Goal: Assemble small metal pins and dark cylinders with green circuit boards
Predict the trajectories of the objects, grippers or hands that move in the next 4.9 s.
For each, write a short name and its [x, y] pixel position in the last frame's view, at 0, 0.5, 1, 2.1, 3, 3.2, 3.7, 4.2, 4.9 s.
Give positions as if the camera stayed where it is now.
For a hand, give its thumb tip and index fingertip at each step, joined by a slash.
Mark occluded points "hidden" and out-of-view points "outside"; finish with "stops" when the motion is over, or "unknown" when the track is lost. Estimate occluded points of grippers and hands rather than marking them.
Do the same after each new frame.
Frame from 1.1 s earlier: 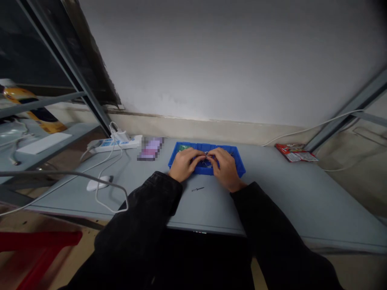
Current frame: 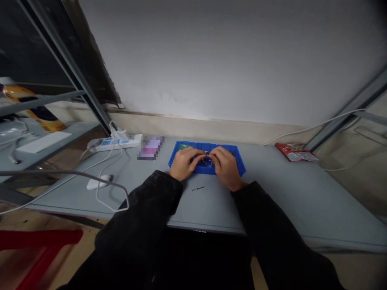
thin metal pin: [198, 188] [198, 188] [198, 188] [198, 188] hidden hidden [212, 157] stops
small dark cylinder: [204, 154] [204, 154] [204, 153] [204, 153] [188, 156] [190, 157] [204, 154] stops
right hand: [211, 155]/[209, 159] [211, 155]/[209, 159] [210, 156]/[208, 157] [211, 155]/[211, 158] [195, 185]/[196, 182] [195, 189]/[195, 192] [215, 155]/[212, 155] [212, 158]/[208, 160] [212, 156]/[211, 161]

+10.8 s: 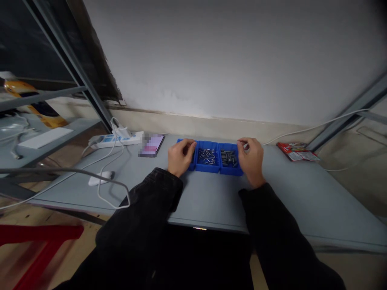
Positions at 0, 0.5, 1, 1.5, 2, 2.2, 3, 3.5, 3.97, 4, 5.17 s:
blue plastic bin: [230, 159] [234, 162] [251, 175] [254, 180] [258, 179] [256, 179] [250, 174] [244, 172] [249, 173] [249, 173] [281, 152]
pile of dark cylinders: [229, 158] [233, 161] [252, 178] [251, 184] [248, 184] [249, 184] [240, 178] hidden hidden hidden [237, 189]
left hand: [196, 144]/[196, 145] [213, 162]/[214, 160] [257, 198]/[264, 185] [253, 198]/[261, 173] [250, 201]/[253, 166] [250, 203]/[252, 167] [248, 207]/[249, 170] [250, 207]/[250, 171] [247, 205]/[246, 174] [247, 205]/[246, 174] [246, 194]/[248, 177]
right hand: [239, 144]/[238, 142] [244, 161]/[245, 144] [259, 168]/[257, 157] [259, 193]/[253, 165] [266, 193]/[263, 161] [265, 192]/[262, 160] [245, 182]/[247, 160] [232, 178]/[241, 161] [242, 178]/[243, 156] [244, 178]/[243, 155] [290, 145]/[294, 139]

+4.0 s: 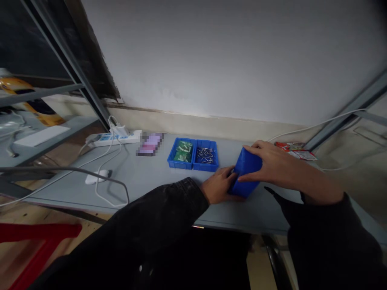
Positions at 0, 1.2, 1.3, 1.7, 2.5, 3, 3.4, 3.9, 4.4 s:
blue plastic bin: [246, 172] [278, 151] [268, 143] [237, 152] [229, 156] [234, 155] stops
pile of dark cylinders: hidden [234, 188] [233, 187] [223, 193] [206, 191] [201, 185] stops
small dark cylinder: hidden hidden hidden hidden hidden hidden [211, 195] [207, 150] [208, 153]
left hand: [244, 204]/[243, 173] [243, 193]/[245, 176] [242, 193]/[243, 180] [230, 200]/[237, 187] [213, 200]/[220, 187] [210, 172]/[212, 170] [211, 162]/[214, 160] [204, 154]/[207, 148] [206, 155]/[208, 151]
right hand: [240, 177]/[240, 154] [286, 144]/[291, 139] [274, 145]/[292, 142] [230, 163]/[246, 156] [229, 170]/[232, 167] [212, 196]/[212, 192] [212, 198]/[213, 197] [210, 149]/[207, 150] [213, 153]/[207, 152]

